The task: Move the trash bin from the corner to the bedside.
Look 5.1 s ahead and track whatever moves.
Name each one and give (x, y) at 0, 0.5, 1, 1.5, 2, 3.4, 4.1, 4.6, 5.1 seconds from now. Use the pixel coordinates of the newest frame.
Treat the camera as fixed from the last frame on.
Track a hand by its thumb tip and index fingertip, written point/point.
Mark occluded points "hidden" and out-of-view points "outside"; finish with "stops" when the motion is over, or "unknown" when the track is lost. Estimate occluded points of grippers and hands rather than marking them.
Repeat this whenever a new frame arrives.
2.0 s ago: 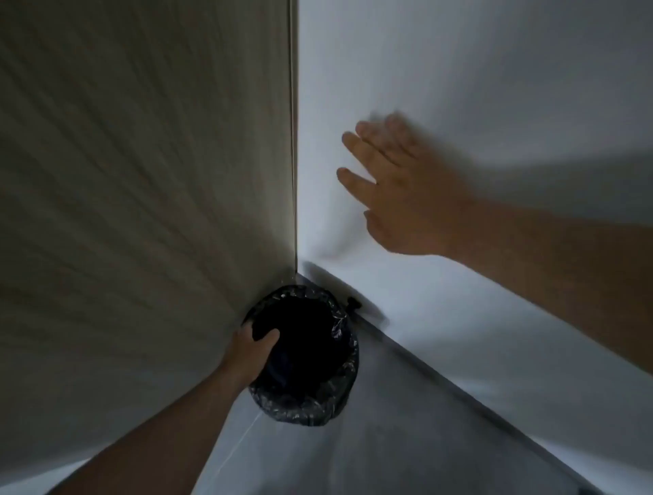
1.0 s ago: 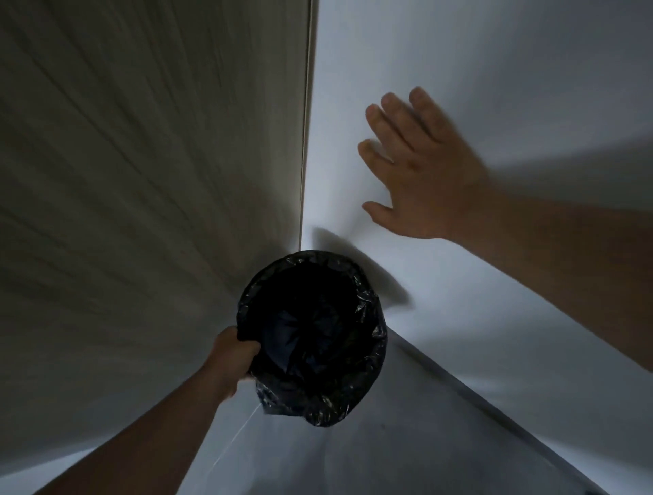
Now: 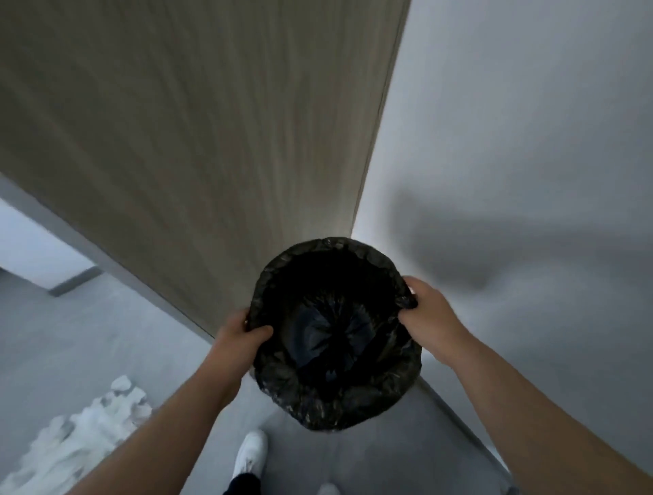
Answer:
trash bin with black liner: (334, 333) outside hidden hidden hidden outside outside outside outside
left hand: (272, 332)/(280, 316) outside unknown
right hand: (398, 313)/(381, 291) outside/(14, 478) unknown

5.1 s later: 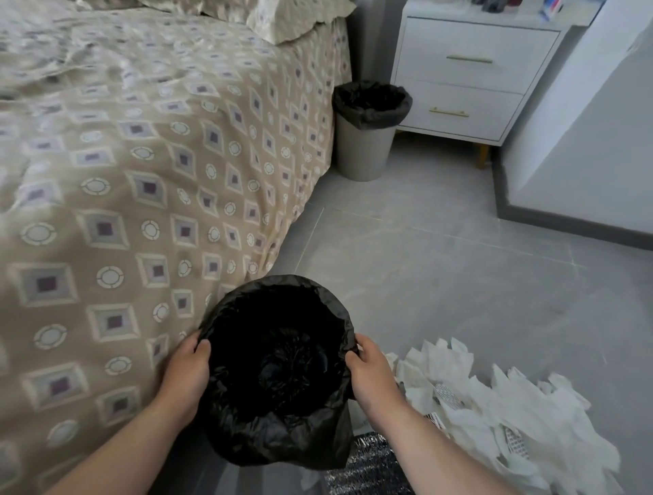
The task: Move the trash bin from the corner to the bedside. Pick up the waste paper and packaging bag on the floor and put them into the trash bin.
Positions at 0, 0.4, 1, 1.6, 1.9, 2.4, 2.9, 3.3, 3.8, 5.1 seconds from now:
trash bin with black liner: (276, 369) (275, 378) (296, 393) stops
silver foil packaging bag: (367, 467) (367, 467) (367, 467) (367, 467) outside outside (407, 469) (444, 432) (282, 305) (312, 353)
bunch of white waste paper: hidden hidden hidden hidden hidden (480, 452) (482, 438) (533, 445) (492, 423) (468, 384)
left hand: (208, 339)/(216, 326) (266, 403)/(223, 335) (416, 373)/(399, 334) (424, 476)/(416, 441) outside/(404, 417) outside/(387, 486) (427, 494)/(433, 474) (472, 394)/(480, 389) (268, 275)/(259, 259) (301, 359)/(287, 360)
right hand: (345, 355)/(333, 335) (321, 370)/(349, 318) (486, 405)/(482, 372) outside (504, 494)/(511, 494) outside/(474, 426) (506, 461)/(497, 451) (553, 464)/(553, 457) (540, 462)/(536, 456) (471, 377)/(478, 382)

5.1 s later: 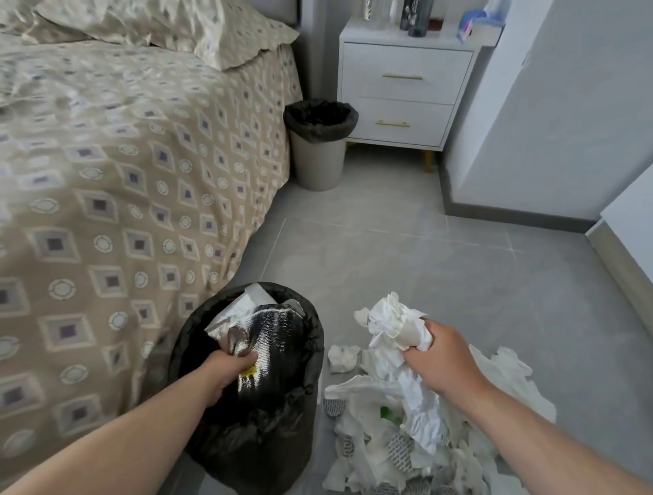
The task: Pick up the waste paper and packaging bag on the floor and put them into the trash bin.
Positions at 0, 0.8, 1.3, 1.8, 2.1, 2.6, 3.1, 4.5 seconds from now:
trash bin with black liner: (250, 388) (236, 391) (240, 382) (232, 372) (242, 351) stops
silver foil packaging bag: (263, 342) (236, 305) stops
bunch of white waste paper: (401, 352) (278, 291) (276, 311) (286, 359) (296, 381) (272, 359) (254, 386) (273, 349)
left hand: (262, 356)/(249, 359) (195, 393)/(186, 384) (179, 370)/(183, 376) (248, 429)/(204, 355) (216, 429)/(208, 403) (244, 473)/(227, 466) (241, 433)/(220, 453) (418, 405)/(410, 386)
right hand: (406, 347)/(407, 348) (284, 277)/(283, 265) (281, 298)/(281, 289) (302, 349)/(300, 343) (304, 376)/(299, 364) (285, 355)/(278, 347) (246, 392)/(271, 369) (456, 388)/(465, 365)

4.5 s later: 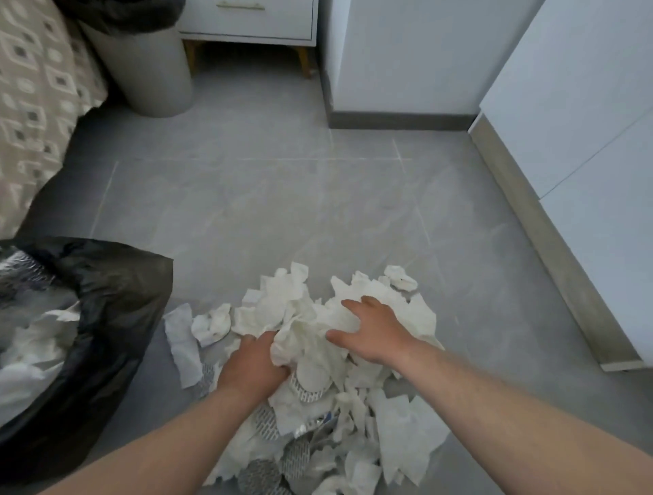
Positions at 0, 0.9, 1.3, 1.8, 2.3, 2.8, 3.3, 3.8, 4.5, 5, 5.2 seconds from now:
wad of white waste paper: (298, 342) (228, 338) outside outside (34, 391) (56, 397) outside hidden hidden hidden hidden
crumpled white paper sheet: (357, 301) (325, 284) (265, 281) (255, 274) (246, 284) (155, 301) outside (1, 403) (35, 390) stops
small blue and white wrapper: hidden hidden hidden outside outside outside outside outside outside (0, 405) outside
left hand: (291, 360)/(286, 338) (218, 327)/(219, 308) (12, 317)/(3, 276) outside (36, 399)/(48, 382) (63, 431)/(72, 397) outside outside outside outside outside
right hand: (326, 332)/(342, 299) (328, 283)/(338, 283) (263, 252)/(260, 242) (246, 252)/(244, 243) (229, 267)/(228, 252) (112, 284)/(93, 266) outside outside outside (2, 409)/(7, 386) outside

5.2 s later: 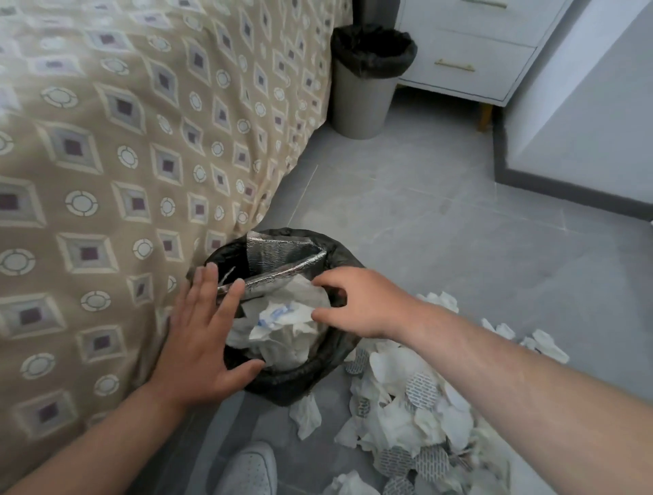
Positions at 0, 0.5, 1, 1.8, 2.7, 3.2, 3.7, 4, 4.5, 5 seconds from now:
bunch of white and printed paper scraps: hidden (435, 386) (429, 380) (460, 358) (429, 296) (309, 302) (294, 333) (291, 338) (286, 342) (286, 342)
bunch of long white paper scraps: hidden (526, 360) (525, 367) (537, 369) (504, 371) (440, 339) (436, 344) (439, 349) (373, 292) (252, 303)
left hand: (267, 351)/(246, 277) (437, 391)/(440, 344) (435, 398)/(416, 372) (456, 345)/(452, 343) (436, 258)/(430, 258) (303, 263)/(300, 263) (287, 336)/(285, 333) (295, 342)/(288, 322) (243, 330)/(221, 305) (228, 344)/(203, 320)
right hand: (311, 309)/(309, 278) (519, 398)/(513, 388) (501, 398)/(523, 358) (562, 385)/(580, 387) (539, 368)/(546, 372) (466, 336)/(471, 339) (462, 340)/(464, 337) (466, 343)/(467, 338) (400, 286)/(404, 276) (276, 301)/(263, 301)

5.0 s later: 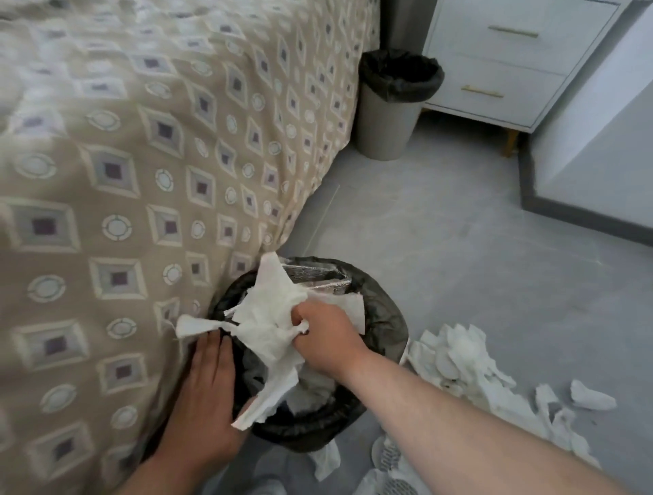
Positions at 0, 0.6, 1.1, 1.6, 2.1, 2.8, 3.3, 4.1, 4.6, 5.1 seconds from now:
bunch of long white paper scraps: (270, 327) (284, 349) (256, 314) (256, 314) (256, 314) (256, 314) hidden hidden hidden hidden
handful of white tissue paper: hidden hidden hidden (495, 442) (487, 440) (498, 393) (351, 363) (319, 343) (298, 375) (298, 375)
green and white wrapper: outside outside outside outside outside (612, 417) (526, 347) (407, 358) (283, 337) (283, 337)
left hand: (252, 378)/(224, 348) (274, 430)/(225, 325) (471, 434)/(469, 377) (523, 480)/(477, 403) (475, 451)/(470, 429) (489, 377)/(507, 379) (336, 317)/(365, 313) (333, 389)/(319, 338) (256, 366)/(249, 321) (281, 404)/(253, 314)
right hand: (303, 333)/(289, 332) (299, 365)/(308, 313) (512, 402)/(503, 380) (591, 483)/(587, 484) outside/(564, 493) (575, 412)/(590, 428) (495, 355)/(498, 356) (390, 372)/(402, 378) (316, 341)/(319, 306) (306, 383)/(315, 318)

